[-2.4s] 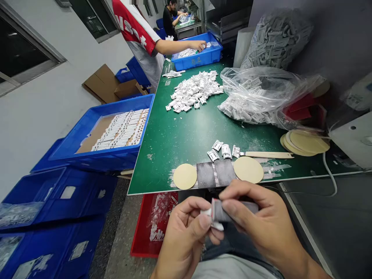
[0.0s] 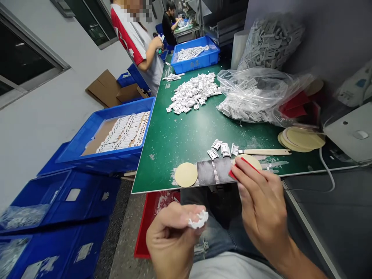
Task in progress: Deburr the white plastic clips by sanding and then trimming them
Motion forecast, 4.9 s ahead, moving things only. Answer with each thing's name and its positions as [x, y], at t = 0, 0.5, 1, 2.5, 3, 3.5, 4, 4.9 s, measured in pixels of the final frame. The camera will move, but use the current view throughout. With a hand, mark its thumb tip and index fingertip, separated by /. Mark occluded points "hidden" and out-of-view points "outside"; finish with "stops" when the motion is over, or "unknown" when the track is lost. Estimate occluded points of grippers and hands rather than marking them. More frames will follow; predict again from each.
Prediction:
red and gray sanding pad: [243, 170] [234, 171] [223, 183] hidden [241, 202] [231, 197] [232, 191] [241, 233]
white plastic clip: [199, 220] [202, 217] [203, 210] [217, 217] [202, 192] [211, 203] [212, 203] [208, 213]
left hand: [205, 217]/[190, 221] [205, 219]/[192, 220] [206, 220]/[195, 227] [214, 227]/[221, 221] [198, 195]/[200, 185] [205, 202]/[208, 206] [206, 201]/[208, 210] [206, 210]/[209, 208]
right hand: [238, 186]/[227, 169] [233, 197]/[218, 183] [227, 202]/[211, 190] unknown

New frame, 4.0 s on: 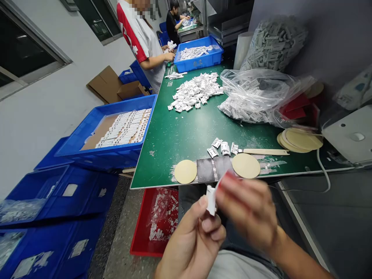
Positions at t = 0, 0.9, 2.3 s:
red and gray sanding pad: [231, 188] [239, 229] [313, 190]
white plastic clip: [211, 200] [207, 209] [218, 174]
left hand: [206, 197]/[207, 206] [205, 206]/[208, 204] [215, 175]/[206, 161]
right hand: [234, 190]/[225, 179] [227, 220]/[218, 224] [346, 196]/[316, 163]

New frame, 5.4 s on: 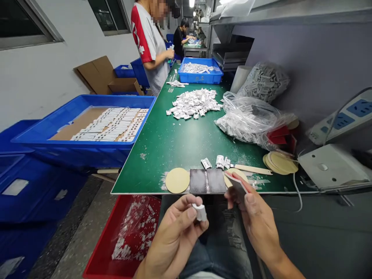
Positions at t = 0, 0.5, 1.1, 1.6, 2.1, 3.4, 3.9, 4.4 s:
red and gray sanding pad: [238, 187] [215, 199] [207, 202] [221, 178] [207, 229] [224, 192] [226, 186] [225, 186]
white plastic clip: [199, 212] [203, 214] [193, 213] [183, 218] [191, 220] [201, 226] [193, 230] [194, 249]
left hand: [198, 211]/[193, 202] [196, 220]/[192, 210] [190, 221]/[182, 218] [187, 220]/[172, 208] [190, 221]/[190, 221] [196, 232]/[191, 233] [180, 253]/[173, 254] [182, 266]/[181, 263]
right hand: [246, 190]/[231, 172] [224, 217]/[213, 197] [213, 218]/[205, 195] [217, 202]/[208, 182] [216, 216]/[202, 211] [224, 213]/[209, 197] [225, 214]/[214, 195] [225, 217]/[213, 200]

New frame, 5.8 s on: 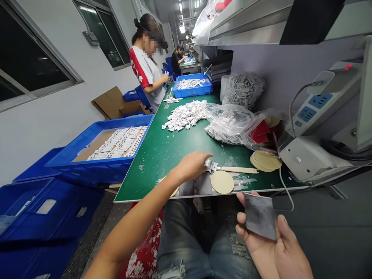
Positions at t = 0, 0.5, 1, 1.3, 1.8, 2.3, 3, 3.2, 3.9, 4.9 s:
red and gray sanding pad: [260, 216] [228, 218] [200, 193] [196, 207] [204, 214] [204, 212] [196, 234] [196, 232] [189, 209] [216, 210]
white plastic clip: [208, 163] [197, 192] [163, 208] [178, 215] [179, 226] [180, 226] [174, 240] [173, 238] [177, 239] [157, 233]
left hand: [209, 167]/[213, 158] [193, 196]/[186, 184] [164, 208]/[155, 198] [173, 211]/[177, 208] [173, 220]/[179, 220] [171, 221]/[175, 221] [170, 244]/[163, 248] [168, 244]/[164, 248] [168, 250]/[170, 250] [162, 232]/[148, 236]
right hand: [279, 212]/[254, 197] [223, 231]/[220, 202] [201, 209]/[192, 189] [198, 218]/[179, 211] [203, 222]/[187, 216] [208, 231]/[198, 211] [210, 224]/[189, 209] [214, 219]/[184, 211] [195, 232]/[186, 217] [230, 201]/[206, 192]

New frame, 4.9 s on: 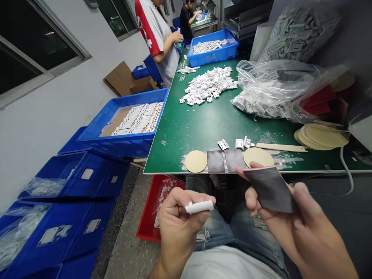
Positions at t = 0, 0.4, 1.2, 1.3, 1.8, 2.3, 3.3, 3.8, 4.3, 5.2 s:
red and gray sanding pad: [271, 189] [258, 206] [245, 226] [246, 215] [243, 176] [246, 184] [248, 178] [245, 188] [256, 227] [286, 180]
white plastic clip: [199, 207] [203, 205] [208, 202] [211, 212] [216, 232] [208, 220] [217, 226] [211, 221] [211, 218] [269, 209]
left hand: [210, 208]/[192, 210] [203, 209]/[196, 197] [210, 206]/[205, 200] [213, 213]/[206, 212] [208, 240]/[209, 238] [210, 222]/[197, 223] [216, 227]/[206, 225] [211, 225]/[202, 218] [206, 234]/[201, 232] [256, 214]/[270, 242]
right hand: [295, 180]/[254, 169] [280, 215]/[243, 174] [246, 204]/[229, 178] [255, 220]/[236, 193] [236, 190]/[225, 178] [248, 185]/[239, 178] [235, 189]/[227, 175] [240, 195]/[229, 185] [262, 234]/[235, 232] [297, 187]/[268, 177]

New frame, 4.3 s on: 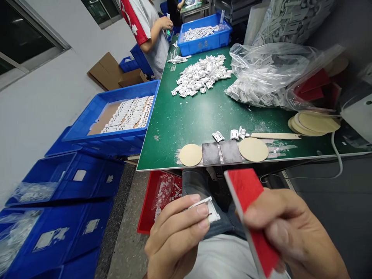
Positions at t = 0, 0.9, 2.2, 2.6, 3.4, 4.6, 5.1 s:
red and gray sanding pad: [253, 219] [281, 167] [280, 176] [235, 195] [242, 198] [262, 170] [260, 221]
white plastic clip: [208, 211] [265, 197] hidden hidden hidden hidden hidden
white plastic clip: [242, 133] [242, 133] [213, 129] [213, 147] [212, 186] [220, 194] [223, 215]
left hand: [202, 227]/[198, 226] [253, 203]/[266, 229] [218, 127]/[220, 125] [217, 177]/[229, 162] [212, 182]/[204, 183] [223, 193]/[218, 195] [227, 206]/[225, 214]
right hand: [259, 225]/[231, 225] [294, 173]/[263, 165] [283, 169]/[261, 165] [247, 196]/[234, 181] [231, 179]/[222, 160] [263, 172]/[251, 156] [282, 235]/[247, 232]

